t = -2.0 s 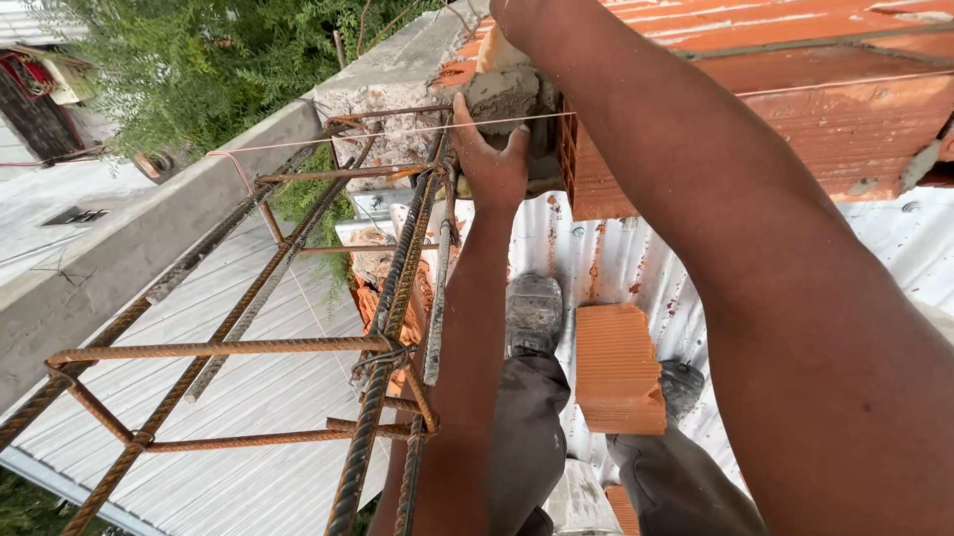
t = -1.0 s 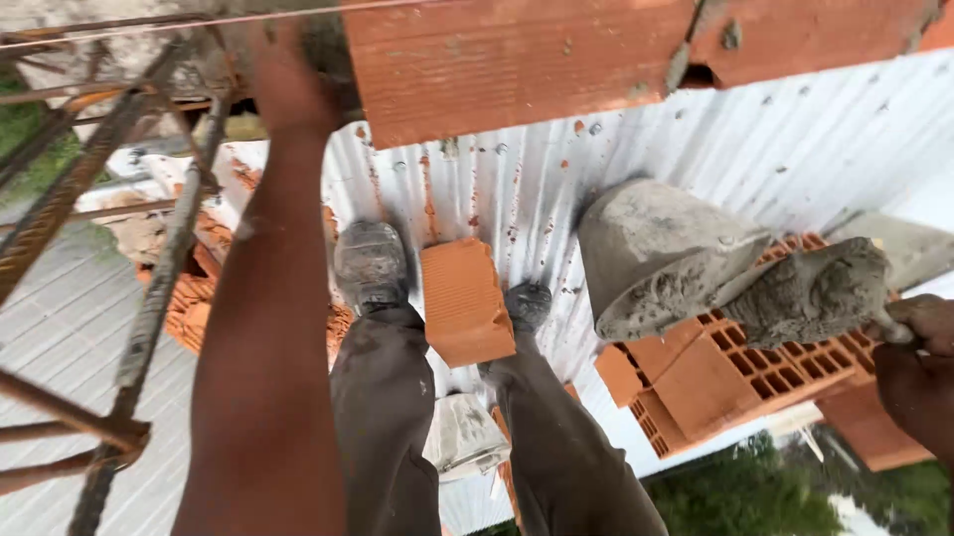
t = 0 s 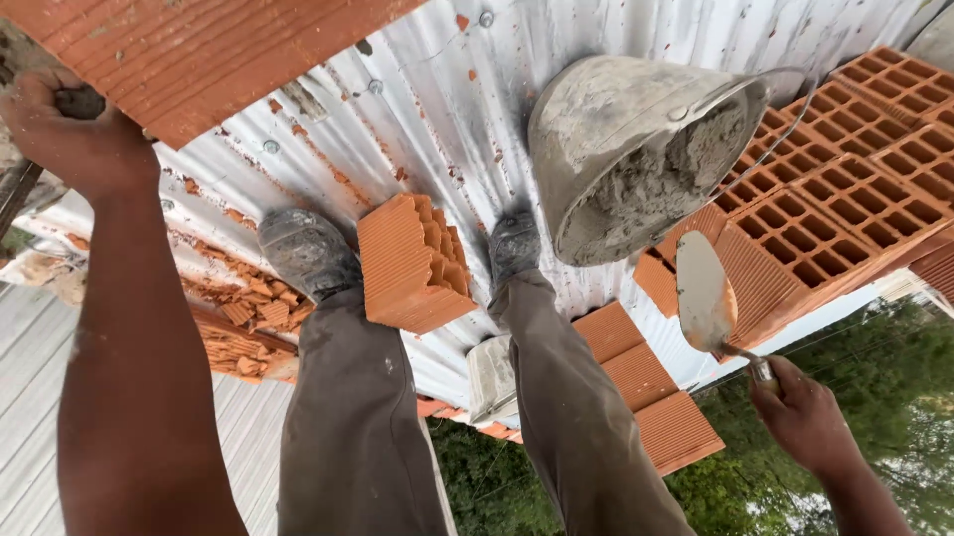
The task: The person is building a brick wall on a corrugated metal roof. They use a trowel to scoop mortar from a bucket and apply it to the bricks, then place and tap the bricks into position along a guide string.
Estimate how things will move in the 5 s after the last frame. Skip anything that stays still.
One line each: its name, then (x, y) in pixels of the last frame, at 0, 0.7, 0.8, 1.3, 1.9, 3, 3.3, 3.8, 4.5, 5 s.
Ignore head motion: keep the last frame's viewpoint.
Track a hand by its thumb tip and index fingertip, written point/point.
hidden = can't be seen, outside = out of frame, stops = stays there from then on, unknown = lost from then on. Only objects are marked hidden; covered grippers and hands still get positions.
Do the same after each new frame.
steel trowel with wooden handle: (707, 302) (668, 197) (622, 212) (645, 224) (638, 226) (109, 192) (281, 290) (698, 267) (616, 240) (316, 205)
left hand: (83, 98)/(74, 113) (636, 397)/(577, 351) (568, 374)/(521, 346) (559, 369)/(519, 339) (536, 384)/(495, 359) (324, 428)/(292, 404) (351, 405)/(307, 393) (417, 379)/(370, 367) (437, 371)/(387, 354) (366, 402)/(325, 387)
right hand: (759, 384)/(754, 392) (649, 299)/(663, 274) (630, 301)/(641, 272) (662, 286)/(671, 286) (609, 317)/(611, 312) (146, 236)/(159, 237) (380, 383)/(366, 359) (738, 332)/(742, 322) (641, 329)/(640, 323) (416, 291)/(418, 282)

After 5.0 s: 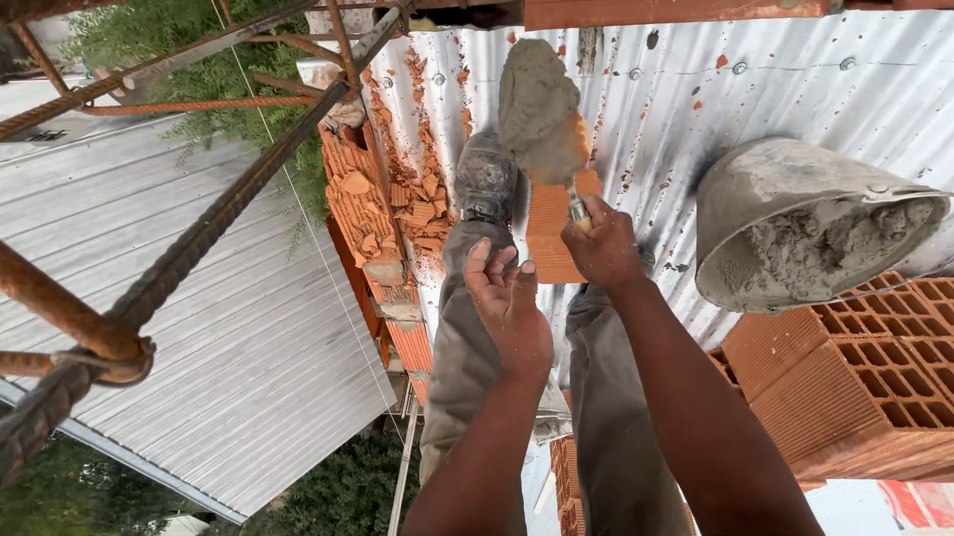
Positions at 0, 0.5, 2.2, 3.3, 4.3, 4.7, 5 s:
steel trowel with wooden handle: (546, 128) (478, 49) (762, 349) (761, 271) (577, 6) (563, 10) (586, 71)
left hand: (527, 265)/(491, 247) (497, 258)/(468, 241) (582, 214)/(545, 189) (590, 256)/(561, 228) (561, 256)/(533, 234) (561, 264)/(535, 241) (584, 283)/(550, 245)
right hand: (573, 228)/(575, 224) (477, 110)/(480, 110) (746, 414)/(766, 384) (747, 372)/(738, 362) (593, 83)/(582, 35) (601, 73)/(577, 9) (639, 168)/(629, 154)

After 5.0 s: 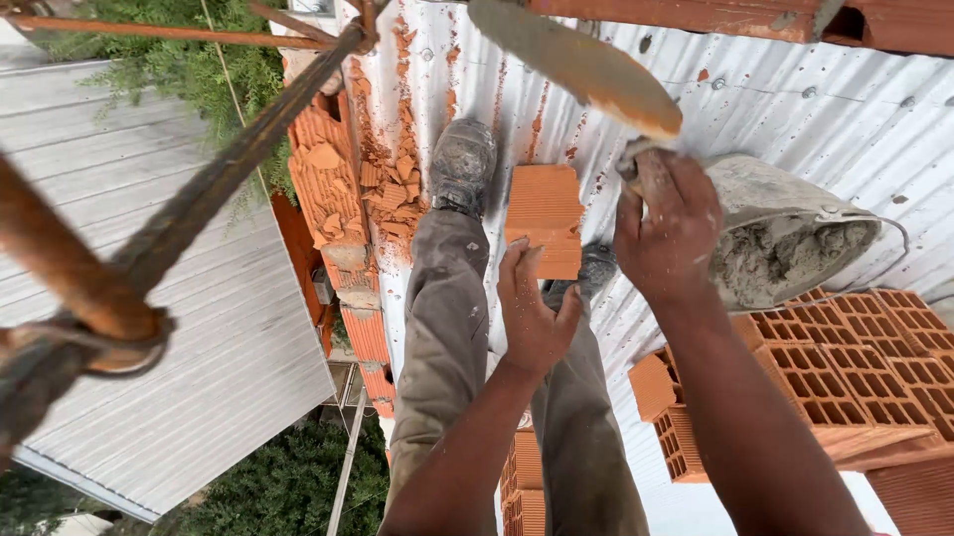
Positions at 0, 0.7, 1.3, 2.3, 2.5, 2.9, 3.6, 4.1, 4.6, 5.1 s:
steel trowel with wooden handle: (596, 77) (719, 243) (757, 285) (741, 349) (687, 381) (739, 304) (734, 312) (756, 458) (619, 314) (589, 281)
cut half hollow clay brick: (543, 219) (561, 213) (572, 221) (678, 342) (759, 390) (694, 371) (652, 321) (723, 357) (573, 119) outside
left hand: (567, 284)/(538, 245) (560, 270)/(586, 228) (566, 257)/(598, 224) (668, 395)/(693, 373) (745, 478)/(769, 447) (688, 444)/(702, 406) (643, 384)/(662, 352) (710, 435)/(746, 385) (559, 226)/(606, 165) (493, 87)/outside
right hand: (638, 178)/(630, 164) (681, 319)/(699, 297) (694, 324)/(691, 339) (734, 410)/(730, 411) (729, 394)/(729, 392) (707, 368)/(710, 372) (710, 405)/(703, 404) (774, 455)/(762, 455) (572, 385)/(568, 381) (553, 358)/(545, 354)

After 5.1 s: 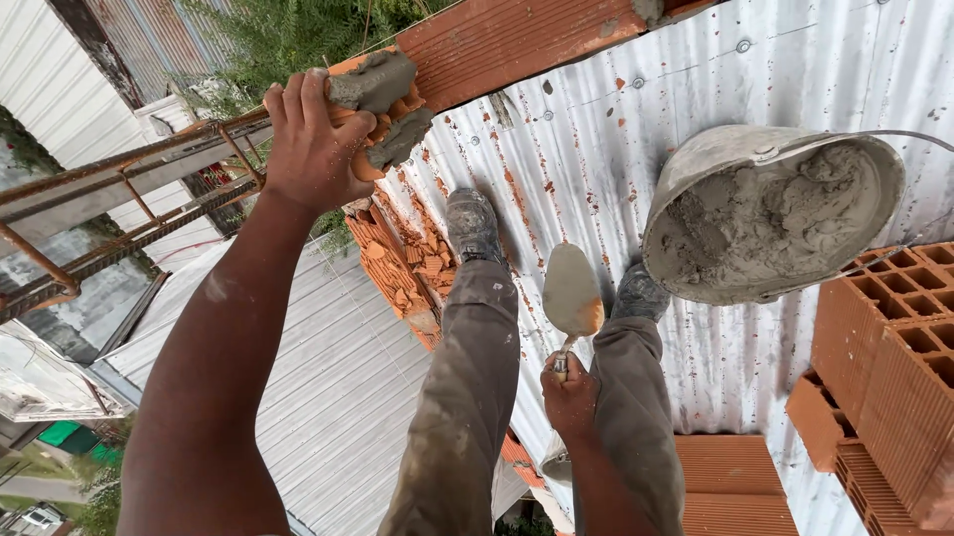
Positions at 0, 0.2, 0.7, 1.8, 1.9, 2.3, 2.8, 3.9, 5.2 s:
steel trowel with wooden handle: (572, 296) (564, 293) (553, 290) (537, 288) (537, 287) (539, 289) (529, 285) (513, 142) (448, 160)
cut half hollow clay brick: (370, 112) (372, 107) (368, 105) (372, 96) (375, 91) (380, 97) (382, 95) (378, 96) (381, 88)
left hand: (374, 179)/(367, 120) (376, 172)/(369, 109) (383, 165)/(377, 102) (400, 142)/(403, 87) (403, 138)/(405, 85) (408, 138)/(406, 93) (405, 129)/(411, 83) (410, 119)/(407, 80) (417, 119)/(363, 72)
right hand: (550, 373)/(546, 371) (548, 372)/(543, 368) (543, 368)/(538, 363) (532, 366)/(529, 362) (532, 366)/(529, 363) (536, 367)/(531, 363) (528, 361)/(523, 358) (507, 232)/(505, 228) (486, 234)/(493, 227)

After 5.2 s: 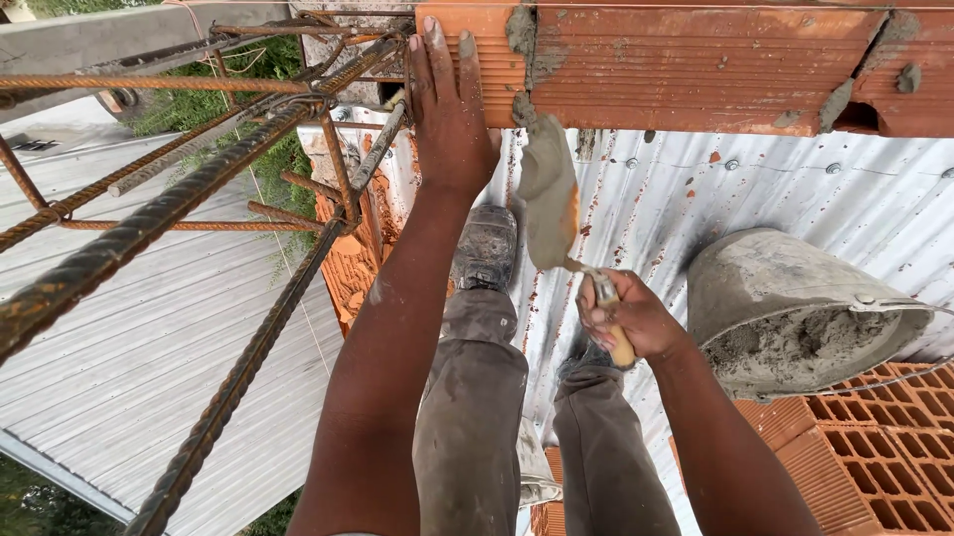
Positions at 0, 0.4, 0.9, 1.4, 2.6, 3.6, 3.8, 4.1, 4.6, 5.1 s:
steel trowel with wooden handle: (550, 205) (846, 439) (576, 198) (506, 48) outside (492, 146) (503, 148) (500, 156) (505, 146) (504, 140)
cut half hollow clay brick: (471, 65) (464, 62) (462, 60) (455, 49) (474, 13) stops
left hand: (497, 122)/(463, 37) (483, 123)/(451, 32) (513, 137)/(466, 43) (491, 123)/(471, 40) (524, 95)/(451, 14) (477, 97)/(447, 46) (477, 101)/(448, 48) (474, 100)/(446, 48) (472, 95)/(448, 48) (474, 104)/(449, 54)
right hand: (589, 321)/(593, 311) (765, 492)/(763, 495) (594, 288)/(588, 283) (542, 142)/(537, 156) (628, 48)/(644, 12) (471, 69)/(467, 58) (484, 60)/(476, 55) (481, 76)/(475, 65) (485, 59)/(476, 57) (485, 58)/(470, 60)

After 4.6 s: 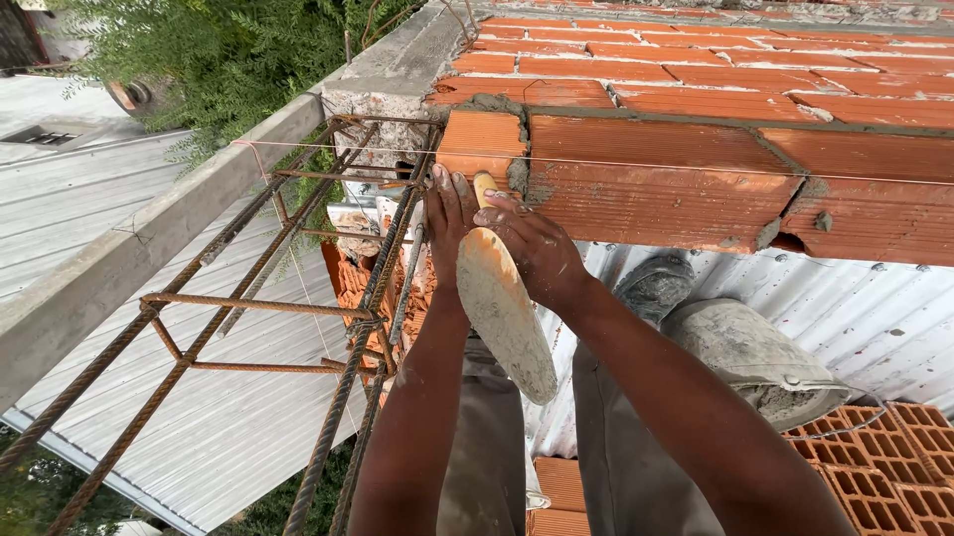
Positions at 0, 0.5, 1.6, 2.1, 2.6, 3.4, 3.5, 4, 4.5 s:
steel trowel with wooden handle: (501, 304) (500, 300) (522, 305) (557, 179) (536, 60) (500, 85) (495, 83) (626, 180) (834, 473)
cut half hollow clay brick: (481, 152) (481, 152) (481, 159) (476, 163) (480, 171) (492, 176) (491, 173) (482, 173) (478, 182)
left hand: (478, 207)/(460, 178) (480, 212)/(460, 179) (480, 214)/(462, 182) (494, 214)/(459, 177) (501, 240)/(454, 215) (460, 214)/(453, 202) (459, 211)/(451, 201) (455, 216)/(449, 201) (452, 219)/(463, 199)
right hand: (488, 243)/(482, 236) (488, 245)/(477, 237) (504, 242)/(488, 237) (551, 180)/(562, 164) (573, 87)/(567, 82) (564, 122)/(543, 85) (553, 114)/(547, 91) (732, 266)/(726, 255) (763, 506)/(769, 526)

